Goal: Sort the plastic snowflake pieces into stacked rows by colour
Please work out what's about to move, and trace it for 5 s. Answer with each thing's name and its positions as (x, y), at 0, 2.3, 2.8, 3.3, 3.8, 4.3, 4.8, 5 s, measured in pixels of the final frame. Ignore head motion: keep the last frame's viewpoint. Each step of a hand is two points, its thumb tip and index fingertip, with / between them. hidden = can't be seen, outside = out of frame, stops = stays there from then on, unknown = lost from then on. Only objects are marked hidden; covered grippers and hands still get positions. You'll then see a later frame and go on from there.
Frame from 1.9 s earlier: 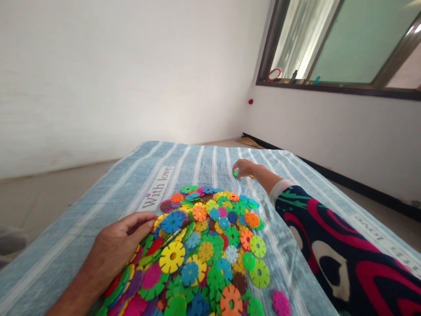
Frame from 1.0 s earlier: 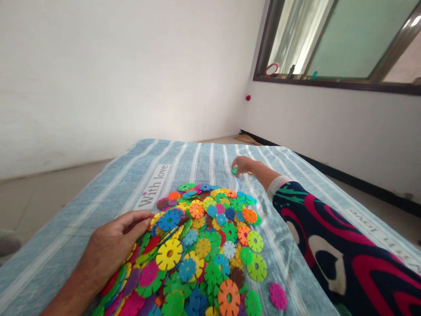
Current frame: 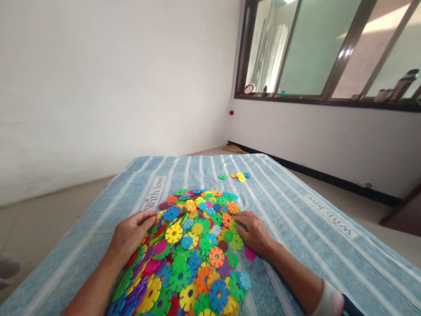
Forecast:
right hand: (238, 227)/(232, 227) (233, 221)/(232, 227) (243, 210)/(242, 218) (236, 217)/(234, 220) (226, 216)/(227, 218) (237, 209)/(237, 210) (234, 218)/(233, 218) (226, 230)/(226, 228)

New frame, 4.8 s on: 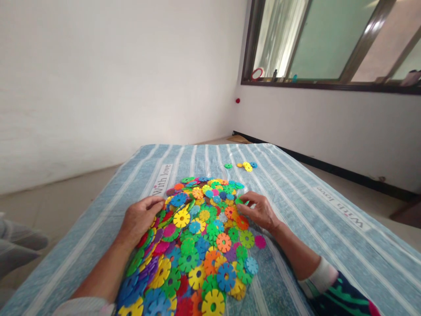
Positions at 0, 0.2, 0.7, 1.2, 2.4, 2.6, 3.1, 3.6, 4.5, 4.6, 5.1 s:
green plastic snowflake piece: (234, 234) (234, 234) (234, 234) (234, 234) (247, 254) (248, 258) (250, 263) (252, 260) (252, 262) (252, 258) (249, 242)
right hand: (239, 205)/(238, 206) (231, 217)/(231, 215) (235, 233)/(230, 229) (237, 244)/(227, 233) (253, 259)/(239, 257) (254, 264)/(237, 261) (255, 274)/(235, 261) (257, 266)/(242, 260) (257, 267)/(241, 262) (256, 263)/(244, 260) (251, 245)/(248, 246)

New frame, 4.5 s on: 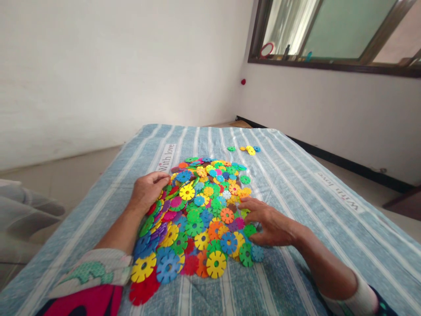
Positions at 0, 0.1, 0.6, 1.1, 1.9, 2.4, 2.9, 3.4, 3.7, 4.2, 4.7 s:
green plastic snowflake piece: (250, 231) (250, 228) (247, 215) (238, 218) (217, 204) (225, 195) (257, 185) stops
right hand: (253, 236)/(239, 231) (253, 233)/(242, 230) (249, 218)/(246, 218) (238, 222)/(232, 217) (215, 208)/(218, 209) (225, 198)/(225, 195) (257, 185)/(258, 183) (256, 186)/(256, 190) (256, 186)/(255, 185) (256, 185)/(255, 187) (257, 183)/(253, 184)

